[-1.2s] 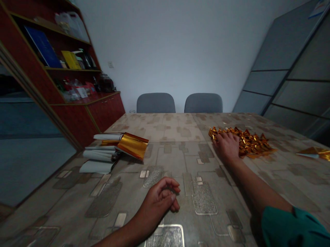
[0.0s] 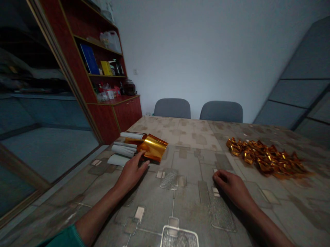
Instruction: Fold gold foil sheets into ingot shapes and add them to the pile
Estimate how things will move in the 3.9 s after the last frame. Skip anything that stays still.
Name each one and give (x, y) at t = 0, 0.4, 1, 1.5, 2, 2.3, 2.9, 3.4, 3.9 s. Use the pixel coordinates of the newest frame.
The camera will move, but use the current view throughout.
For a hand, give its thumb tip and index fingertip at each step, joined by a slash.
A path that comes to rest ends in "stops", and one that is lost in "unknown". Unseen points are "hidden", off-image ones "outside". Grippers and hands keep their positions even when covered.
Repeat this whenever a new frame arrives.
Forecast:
gold foil sheet with white back: (154, 148) (157, 154) (191, 174) (192, 189) (193, 194) (199, 203) (195, 205) (197, 197) (196, 195)
left hand: (149, 160)/(146, 151) (151, 161)/(149, 157) (172, 188)/(178, 188) (171, 194)/(177, 196) (174, 202)/(180, 202) (177, 212)/(183, 214) (168, 212)/(178, 206) (180, 208)/(179, 212) (178, 204)/(182, 183)
right hand: (215, 175)/(216, 183) (214, 176)/(216, 183) (203, 182)/(207, 156) (204, 186)/(198, 185) (214, 193)/(202, 193) (224, 212)/(209, 203) (227, 223)/(212, 214) (220, 216)/(220, 226) (212, 199)/(218, 214)

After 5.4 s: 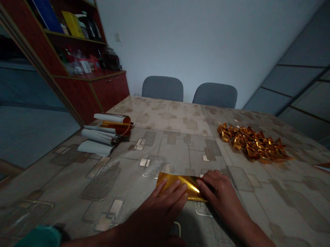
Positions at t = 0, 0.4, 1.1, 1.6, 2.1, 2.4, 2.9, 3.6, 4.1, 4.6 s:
left hand: (180, 246)/(192, 197) outside/(192, 197) outside/(193, 202) (174, 246)/(193, 202) (172, 244)/(192, 202) (174, 245)/(192, 203) (172, 244)/(193, 204) (180, 238)/(194, 197) (190, 242)/(197, 192) (173, 236)/(186, 194)
right hand: (196, 182)/(198, 190) (199, 182)/(202, 188) (198, 182)/(200, 187) (196, 200)/(183, 192) (203, 196)/(196, 185) (200, 182)/(204, 194) (201, 186)/(203, 194) (206, 194)/(195, 184) (205, 207)/(193, 195) (202, 208)/(194, 196)

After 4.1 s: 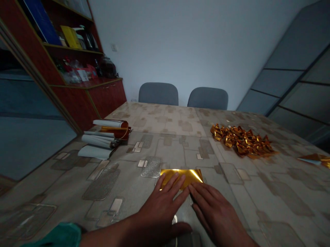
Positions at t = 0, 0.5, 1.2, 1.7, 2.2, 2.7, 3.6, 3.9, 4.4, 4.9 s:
left hand: (187, 234)/(192, 188) (170, 230)/(182, 190) (154, 223)/(168, 190) (174, 219)/(180, 191) (169, 219)/(173, 192) (159, 203)/(168, 193) (171, 189)/(175, 184) (173, 184)/(176, 188) (170, 181)/(171, 182) (171, 178)/(169, 179)
right hand: (199, 200)/(188, 190) (196, 201)/(189, 192) (208, 199)/(197, 194) (183, 197)/(179, 195) (197, 194)/(191, 196) (204, 191)/(204, 200) (184, 182)/(183, 189) (186, 191)/(185, 193) (181, 188)/(185, 194) (185, 180)/(187, 190)

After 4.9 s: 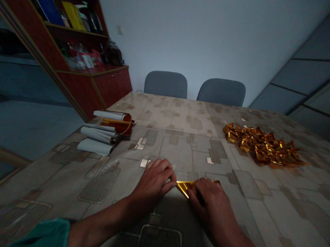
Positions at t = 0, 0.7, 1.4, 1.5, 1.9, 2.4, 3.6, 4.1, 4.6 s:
gold foil sheet with white back: (186, 187) (185, 187) (191, 187) (190, 186) (190, 191) (193, 189) (188, 189) (190, 192) (196, 189)
left hand: (176, 182)/(174, 184) (174, 175)/(170, 182) (181, 191)/(186, 198) (181, 203)/(193, 201) (178, 215)/(194, 200) (177, 215)/(198, 193) (180, 214)/(199, 206) (179, 211)/(199, 208) (175, 220)/(194, 201)
right hand: (192, 187)/(194, 199) (193, 185)/(194, 196) (192, 185)/(194, 193) (192, 185)/(194, 192) (195, 189)/(196, 197) (202, 200)/(203, 203) (191, 182)/(192, 185) (194, 188)/(193, 189) (204, 176)/(201, 181)

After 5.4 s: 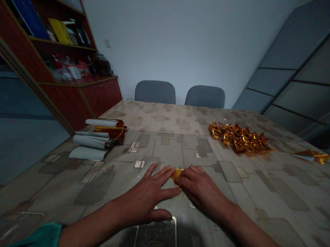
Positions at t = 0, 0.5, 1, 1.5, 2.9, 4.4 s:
gold foil sheet with white back: (179, 176) (178, 177) (178, 176) (177, 176) (180, 185) (176, 179)
left hand: (170, 223)/(182, 192) (163, 211)/(178, 184) (164, 208)/(177, 176) (165, 195)/(172, 168) (175, 209)/(178, 176) (168, 196)/(164, 196)
right hand: (179, 186)/(176, 185) (181, 187)/(174, 186) (182, 186)/(177, 189) (182, 188)/(175, 189) (181, 175)/(181, 180) (177, 191)/(174, 195)

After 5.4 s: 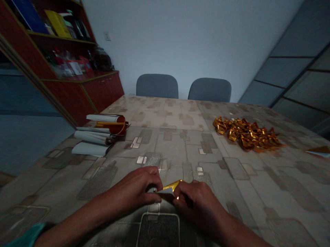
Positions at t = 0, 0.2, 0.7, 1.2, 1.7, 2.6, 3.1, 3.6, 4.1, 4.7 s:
left hand: (159, 195)/(160, 197) (159, 191)/(158, 197) (159, 189)/(157, 194) (158, 188)/(154, 192) (161, 188)/(155, 190) (161, 187)/(155, 189) (162, 186)/(152, 188) (154, 176)/(156, 180) (154, 203)/(172, 196) (152, 202)/(177, 199)
right hand: (179, 200)/(181, 207) (178, 198)/(178, 204) (174, 195)/(175, 205) (174, 198)/(174, 208) (174, 198)/(172, 208) (174, 198)/(171, 206) (179, 199)/(176, 205) (177, 198)/(172, 202) (179, 201)/(179, 211) (182, 207)/(185, 222)

